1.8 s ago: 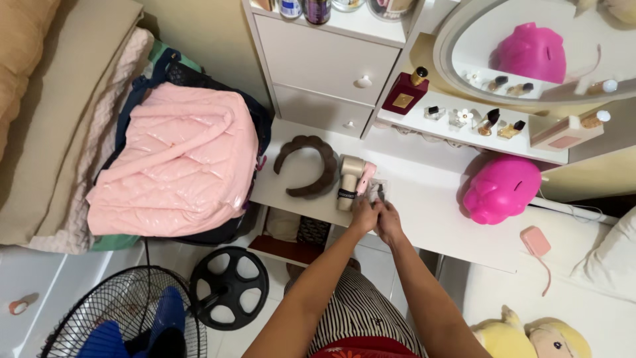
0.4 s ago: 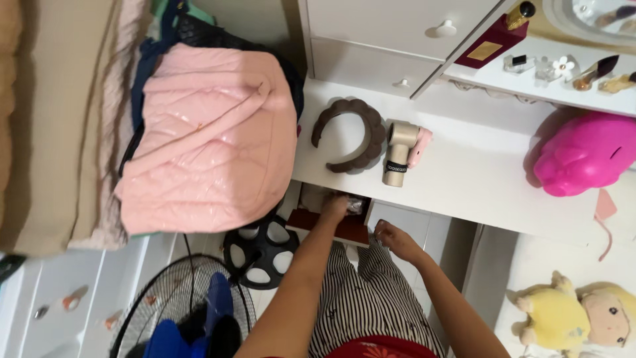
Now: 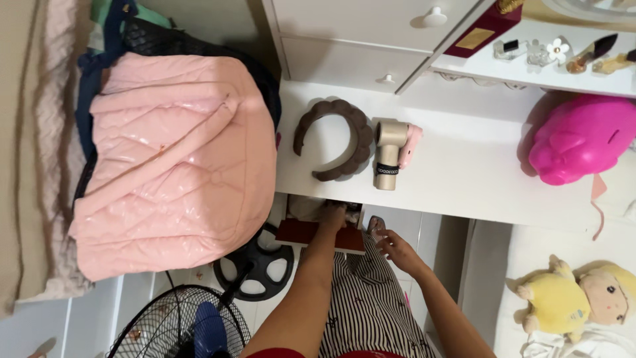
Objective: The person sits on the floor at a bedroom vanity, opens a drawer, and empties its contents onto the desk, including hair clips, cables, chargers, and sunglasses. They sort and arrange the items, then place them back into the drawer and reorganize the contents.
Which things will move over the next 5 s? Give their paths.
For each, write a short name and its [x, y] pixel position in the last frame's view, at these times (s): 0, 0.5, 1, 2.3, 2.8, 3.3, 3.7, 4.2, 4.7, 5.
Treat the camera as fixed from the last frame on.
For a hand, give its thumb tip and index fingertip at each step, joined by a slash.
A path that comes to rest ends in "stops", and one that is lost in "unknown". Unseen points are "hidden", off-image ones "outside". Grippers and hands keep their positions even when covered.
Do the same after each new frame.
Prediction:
beige handheld fan: [389, 152] [389, 152] [398, 140] [347, 180] [320, 219] [328, 224] [350, 207] [358, 206] [357, 212] [357, 212]
small pink handheld device: [410, 145] [410, 145] [410, 145] [410, 145] [410, 145] [410, 145] [410, 145] [410, 145] [420, 145] [391, 157]
left hand: [349, 223]/[345, 208] [355, 201]/[355, 195] [412, 159]/[394, 142] [364, 204]/[335, 178] [337, 232]/[323, 209] [349, 234]/[337, 228] [363, 203]/[352, 184] [367, 207]/[349, 186] [372, 226]/[353, 211] [378, 213]/[374, 211]
right hand: [379, 240]/[375, 231] [386, 230]/[379, 221] [409, 191]/[399, 188] [361, 195]/[357, 196] [334, 224]/[335, 222] [345, 230]/[354, 212] [376, 229]/[380, 218] [384, 235]/[382, 226] [409, 151]/[431, 140] [381, 158]/[393, 152]

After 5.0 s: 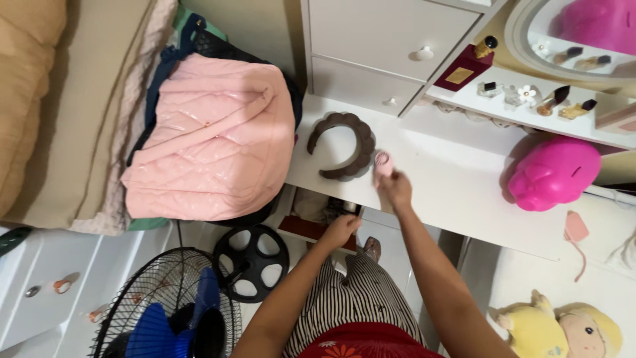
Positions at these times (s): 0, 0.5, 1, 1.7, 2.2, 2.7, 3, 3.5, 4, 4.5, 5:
small pink handheld device: [384, 167] [322, 219] [334, 205] [333, 203] [331, 201] [331, 201] [331, 201] [331, 201] hidden hidden hidden
brown padded headband: [344, 145] [344, 145] [344, 145] [347, 178] [315, 212] [322, 209] [323, 210] [323, 210] hidden hidden hidden
white drawer with knob: [318, 217] [318, 217] [318, 217] [318, 217] [318, 217] [318, 217] [318, 217] [318, 221] [320, 195] [327, 196] [327, 196]
left hand: [368, 217]/[365, 218] [336, 215]/[336, 220] [348, 215]/[344, 214] [353, 210]/[353, 200] [324, 239]/[323, 237] [332, 217]/[332, 211] [326, 222]/[324, 203] [318, 226]/[300, 222] [318, 181]/[327, 176] [342, 202]/[348, 196] [338, 251]/[339, 257]
right hand: [375, 167]/[387, 165] [340, 240]/[339, 236] [358, 241]/[352, 239] [375, 207]/[367, 207] [365, 225]/[358, 225] [353, 239]/[349, 236] [347, 237]/[345, 233] [340, 241]/[336, 244] [347, 236]/[341, 238] [350, 240]/[344, 240] [368, 248]/[360, 249]

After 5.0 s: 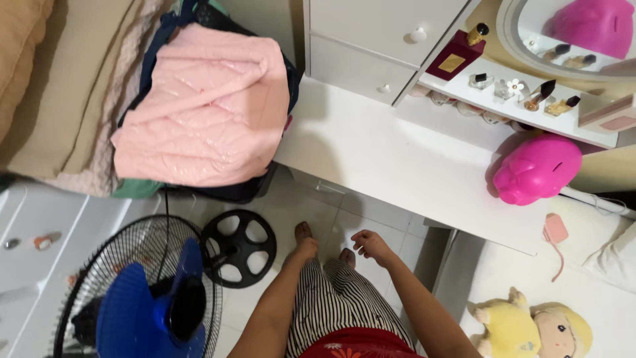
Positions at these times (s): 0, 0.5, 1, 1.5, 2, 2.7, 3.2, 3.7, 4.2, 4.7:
white drawer with knob: hidden hidden hidden [323, 184] [318, 184] [314, 194] [313, 192] [313, 208] stops
pink and black round hairbrush: hidden hidden hidden hidden [319, 197] [319, 197] [317, 192] [321, 204] [329, 227] [340, 186]
left hand: [324, 239]/[326, 245] [329, 199]/[326, 193] [325, 174]/[322, 172] [324, 174]/[319, 173] [317, 197]/[313, 196] [314, 208]/[309, 207] [313, 210]/[307, 210] [303, 212]/[298, 207] [328, 194]/[337, 194] [341, 163]/[342, 154]
right hand: [354, 236]/[347, 236] [345, 225]/[342, 220] [342, 188]/[350, 180] [347, 181]/[357, 177] [340, 201]/[343, 196] [338, 220]/[334, 207] [325, 200]/[329, 181] [334, 201]/[336, 186] [355, 214]/[356, 206] [366, 175]/[366, 170]

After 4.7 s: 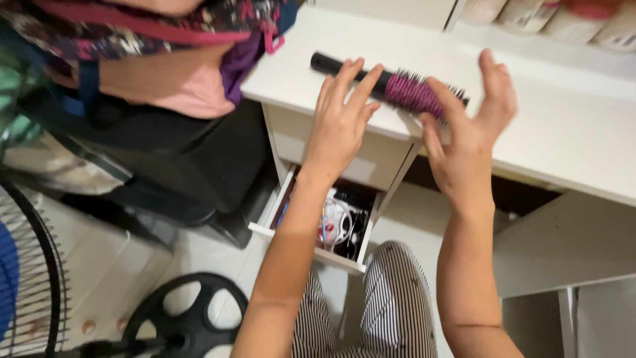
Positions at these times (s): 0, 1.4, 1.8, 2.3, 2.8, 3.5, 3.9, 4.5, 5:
pink and black round hairbrush: [390, 86] [388, 58] stops
large black claw clip: [356, 197] [380, 148] [410, 96] [416, 75] stops
black sunglasses with gold trim: hidden hidden hidden hidden hidden [353, 218] [391, 198] [431, 109] [417, 113]
left hand: [375, 105]/[379, 70] [355, 159]/[364, 147] [369, 118]/[386, 87] [327, 208]/[333, 206] [337, 230]/[331, 221] [352, 235]/[343, 208] [369, 202]/[380, 174] [405, 139]/[423, 118] [325, 219]/[331, 218]
right hand: [427, 122]/[432, 94] [378, 180]/[380, 155] [399, 125]/[394, 101] [352, 226]/[345, 212] [364, 220]/[363, 217] [360, 209]/[356, 204] [399, 216]/[403, 192] [458, 146]/[454, 133] [349, 230]/[340, 226]

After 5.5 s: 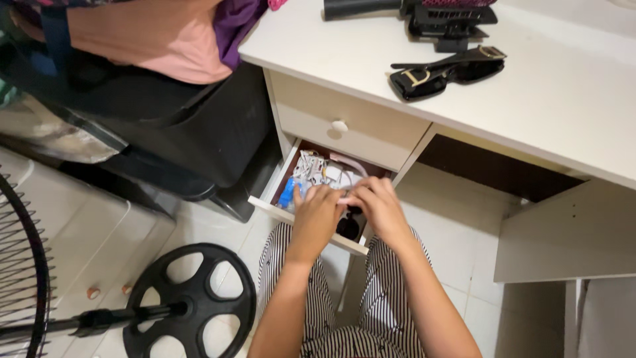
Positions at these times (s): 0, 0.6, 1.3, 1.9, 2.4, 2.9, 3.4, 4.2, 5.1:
pink headband: [346, 181] [529, 125] [572, 53] stops
small thin hair clip: hidden hidden [371, 182] [478, 43] [478, 43] hidden hidden hidden hidden
white-framed sunglasses: hidden hidden hidden [344, 216] [373, 178] [525, 111] [515, 95] [524, 90] [524, 90]
plain black sunglasses: [348, 224] [348, 224] [348, 224] [349, 227] [374, 188] [509, 125] [566, 56] [580, 53] [580, 53]
left hand: [344, 206]/[343, 196] [472, 180]/[492, 167] [361, 167]/[364, 158] [345, 194]/[344, 190] [370, 190]/[373, 172] [488, 113]/[515, 96] [488, 102]/[509, 85] [338, 185]/[332, 188] [353, 194]/[352, 186]
right hand: [350, 202]/[348, 194] [510, 182]/[523, 180] [389, 190]/[381, 186] [353, 208]/[349, 204] [383, 197]/[394, 186] [541, 117]/[544, 110] [553, 123]/[551, 88] [358, 187]/[361, 184] [351, 198]/[351, 190]

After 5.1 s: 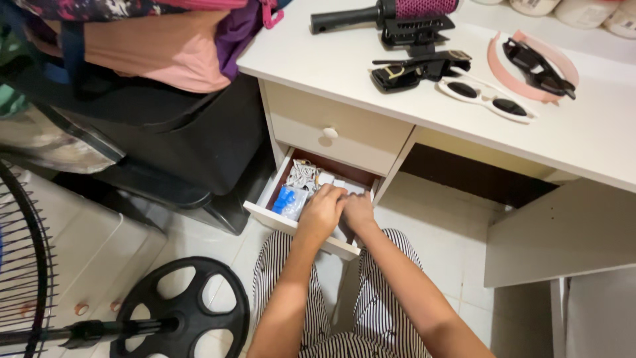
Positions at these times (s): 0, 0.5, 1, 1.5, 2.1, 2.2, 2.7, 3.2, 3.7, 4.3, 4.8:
small yellow and black clips: [346, 199] [437, 155] [458, 78] [471, 77] stops
blue and orange pencil: [319, 198] [319, 198] [319, 198] [319, 198] [319, 200] [323, 196] [359, 187] [472, 95] [430, 90] [427, 85] [427, 85]
left hand: [345, 200]/[344, 192] [415, 151]/[420, 127] [433, 96]/[448, 72] [308, 189]/[307, 186] [315, 195]/[313, 194] [322, 201]/[319, 195] [347, 197]/[357, 175] [439, 98]/[459, 75] [426, 82]/[432, 73] [331, 188]/[334, 187] [336, 176]/[330, 171]
right hand: [343, 207]/[343, 199] [424, 153]/[432, 135] [439, 104]/[444, 86] [333, 200]/[321, 187] [329, 203]/[324, 197] [332, 201]/[326, 192] [365, 193]/[365, 178] [455, 94]/[462, 66] [492, 103]/[494, 87] [342, 201]/[337, 187] [340, 199]/[339, 192]

